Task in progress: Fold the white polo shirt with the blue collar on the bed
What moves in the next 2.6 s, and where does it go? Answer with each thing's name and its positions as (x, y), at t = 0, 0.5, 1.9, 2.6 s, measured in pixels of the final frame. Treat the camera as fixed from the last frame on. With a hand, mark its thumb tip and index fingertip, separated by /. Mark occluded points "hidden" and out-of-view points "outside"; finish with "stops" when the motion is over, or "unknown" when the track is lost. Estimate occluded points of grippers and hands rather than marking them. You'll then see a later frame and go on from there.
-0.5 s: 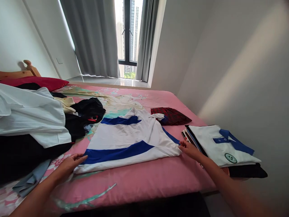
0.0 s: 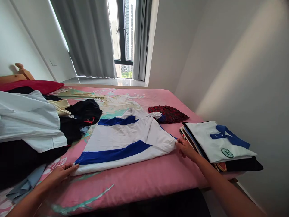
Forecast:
white long-sleeved polo shirt with blue collar and side panels: (129, 140) (129, 142) (130, 148) (131, 143)
left hand: (81, 164)/(75, 170) (80, 166)/(74, 173) (74, 180)/(77, 172) (101, 176)/(96, 162)
right hand: (175, 143)/(176, 145) (174, 150)/(177, 152) (177, 159)/(178, 156) (186, 162)/(184, 161)

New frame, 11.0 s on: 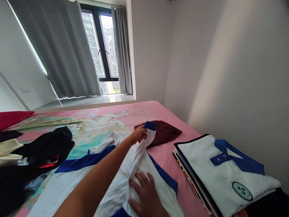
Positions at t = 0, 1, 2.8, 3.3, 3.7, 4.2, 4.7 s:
white long-sleeved polo shirt with blue collar and side panels: (113, 184) (107, 201) outside outside (104, 211) (101, 212) (101, 213)
left hand: (146, 130)/(148, 130) outside (94, 134)/(93, 140) outside/(7, 183) outside outside outside
right hand: (131, 204)/(130, 181) (134, 204)/(135, 185) outside/(128, 205) unknown

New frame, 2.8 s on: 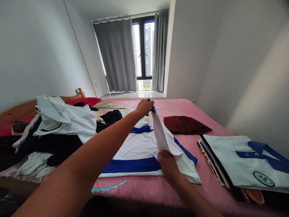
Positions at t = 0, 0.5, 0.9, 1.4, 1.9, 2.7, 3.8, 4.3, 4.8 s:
left hand: (152, 103)/(151, 106) (128, 111)/(126, 113) (110, 156)/(109, 158) (110, 160)/(109, 161) (112, 156)/(108, 152) (159, 141)/(158, 143) (107, 157)/(108, 156) (126, 165)/(127, 156) (128, 164)/(128, 154)

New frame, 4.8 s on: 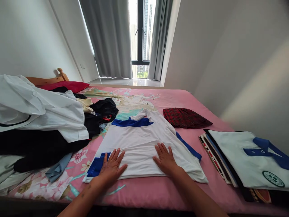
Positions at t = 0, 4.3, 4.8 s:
white long-sleeved polo shirt with blue collar and side panels: (141, 146) (147, 150) (146, 153)
left hand: (125, 164)/(124, 152) (92, 180)/(106, 169) (88, 188)/(102, 177)
right hand: (154, 155)/(155, 146) (200, 173)/(207, 175) (209, 185)/(214, 187)

